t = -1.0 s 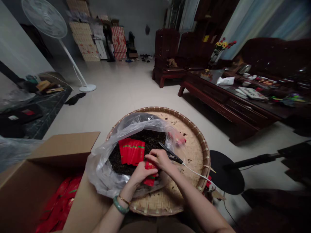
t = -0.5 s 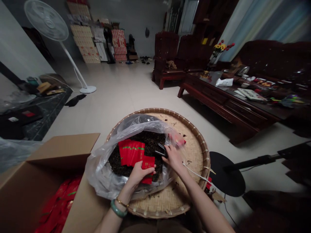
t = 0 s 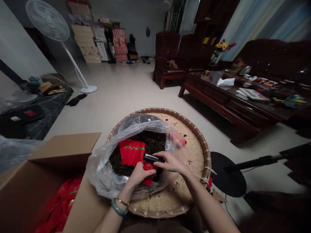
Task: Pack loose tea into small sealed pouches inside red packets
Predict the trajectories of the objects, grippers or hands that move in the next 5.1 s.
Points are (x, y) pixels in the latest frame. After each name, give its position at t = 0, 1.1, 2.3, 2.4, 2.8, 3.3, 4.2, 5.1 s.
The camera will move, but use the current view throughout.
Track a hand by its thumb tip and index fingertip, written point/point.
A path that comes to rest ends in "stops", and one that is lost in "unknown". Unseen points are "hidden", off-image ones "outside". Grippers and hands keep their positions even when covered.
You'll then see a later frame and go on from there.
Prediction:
red tea packet: (149, 173) (147, 172) (150, 175) (149, 176) (129, 166) hidden hidden hidden
black handheld heat sealer: (156, 159) (156, 158) (177, 158) stops
left hand: (157, 172)/(154, 167) (156, 170)/(153, 167) (158, 173)/(154, 170) (158, 174)/(153, 171) (130, 164)/(133, 156) (135, 158)/(134, 153) (140, 170)/(144, 167) (134, 156)/(126, 147)
right hand: (155, 164)/(150, 158) (155, 161)/(151, 157) (146, 158)/(149, 161) (146, 158)/(150, 162) (161, 145)/(154, 151) (137, 162)/(142, 148) (138, 156)/(138, 149) (144, 151)/(140, 153)

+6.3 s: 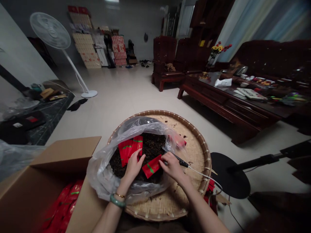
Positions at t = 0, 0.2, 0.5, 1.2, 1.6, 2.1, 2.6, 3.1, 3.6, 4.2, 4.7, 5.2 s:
red tea packet: (152, 166) (150, 166) (151, 164) (148, 168) (148, 167) (148, 169) (141, 168) (142, 169) (141, 169) (142, 170) (145, 170) (147, 166)
left hand: (144, 156)/(143, 150) (148, 161)/(148, 155) (147, 166)/(150, 166) (144, 172)/(145, 162) (140, 169)/(139, 157) (145, 172)/(147, 163) (143, 170)/(141, 160) (142, 170)/(142, 160) (138, 162)/(140, 159) (135, 165)/(139, 165) (137, 166)/(141, 165) (139, 166)/(143, 165)
right hand: (160, 160)/(160, 164) (158, 161)/(160, 166) (156, 164)/(154, 163) (152, 170)/(149, 168) (153, 166)/(148, 167) (157, 160)/(152, 167) (157, 157)/(150, 149) (151, 154)/(150, 154) (153, 156)/(150, 156) (156, 154)/(154, 154) (153, 155)/(154, 152) (160, 151)/(154, 150)

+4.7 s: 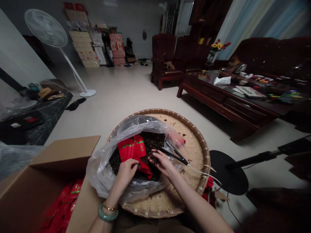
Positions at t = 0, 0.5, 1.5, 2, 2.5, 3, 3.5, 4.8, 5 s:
red tea packet: (145, 168) (146, 164) (144, 165) (147, 163) (151, 162) (154, 162) (156, 162) hidden hidden
handful of dark tea leaves: (155, 159) (156, 155) (160, 155) (152, 153) (154, 152) (154, 152) (155, 156) hidden hidden
left hand: (136, 164)/(140, 164) (139, 164)/(143, 163) (135, 164)/(141, 161) (143, 161)/(149, 160) (145, 160)/(150, 158) (148, 157)/(153, 155) (149, 157)/(152, 152) (151, 160)/(152, 151) (153, 157)/(154, 149)
right hand: (153, 154)/(153, 151) (159, 149)/(154, 149) (161, 149)/(159, 149) (158, 142)/(152, 143) (160, 144)/(155, 143) (160, 144)/(153, 144) (159, 147)/(151, 148) (157, 163)/(153, 157) (157, 163)/(155, 163)

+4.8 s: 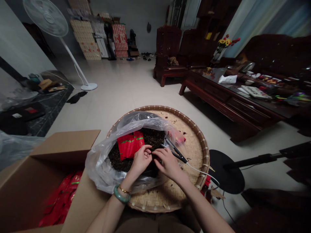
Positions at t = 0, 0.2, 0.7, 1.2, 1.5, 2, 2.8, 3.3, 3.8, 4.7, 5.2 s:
left hand: (150, 156)/(152, 148) (152, 154)/(153, 146) (155, 163)/(150, 145) (153, 165)/(155, 152) (153, 171)/(156, 153) (156, 167)/(159, 169) (152, 168)/(152, 157) (152, 167)/(154, 160) (152, 168)/(153, 156) (147, 156)/(151, 154) (147, 156)/(151, 153)
right hand: (156, 160)/(152, 154) (156, 160)/(154, 159) (155, 158)/(152, 158) (155, 158)/(153, 157) (151, 170)/(151, 164) (156, 150)/(155, 154) (157, 158)/(155, 158) (150, 166)/(152, 164) (150, 166)/(152, 165) (152, 147)/(152, 148) (152, 146)/(152, 148)

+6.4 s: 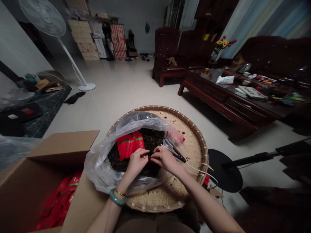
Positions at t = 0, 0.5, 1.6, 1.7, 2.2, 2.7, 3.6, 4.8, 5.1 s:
red tea packet: (150, 157) (150, 157) (149, 164) (149, 164) (145, 164) (146, 166) (145, 162) (151, 160) (150, 159)
left hand: (146, 156)/(151, 152) (146, 158)/(149, 154) (151, 173)/(150, 168) (151, 173)/(150, 167) (152, 165)/(150, 163) (149, 168)/(153, 163) (152, 165)/(151, 160) (148, 162)/(152, 159) (148, 162)/(150, 159)
right hand: (151, 159)/(151, 159) (152, 160)/(149, 155) (149, 151)/(157, 158) (148, 152)/(155, 158) (152, 163)/(149, 163) (151, 169)/(152, 168) (152, 160)/(150, 162) (155, 158)/(151, 159) (155, 155)/(151, 154)

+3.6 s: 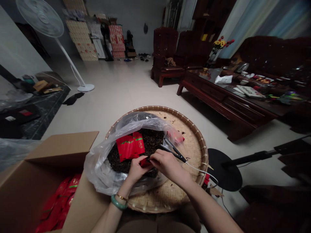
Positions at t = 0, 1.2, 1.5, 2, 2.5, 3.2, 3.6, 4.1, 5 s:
red tea packet: (145, 162) (151, 160) (150, 160) (150, 160) (150, 159) (152, 168) (149, 173) (148, 169) (148, 170)
left hand: (153, 165)/(151, 161) (148, 163)/(152, 159) (148, 162)/(150, 160) (149, 162)/(149, 162) (148, 161)/(150, 160) (147, 157)/(147, 154) (151, 159)/(148, 162) (155, 165)/(154, 162) (156, 166)/(155, 163)
right hand: (152, 161)/(150, 163) (155, 158)/(151, 160) (155, 155)/(151, 154) (154, 159)/(149, 159) (153, 154)/(150, 152) (151, 156)/(151, 157) (150, 158)/(151, 159) (148, 156)/(149, 158) (148, 152)/(151, 156)

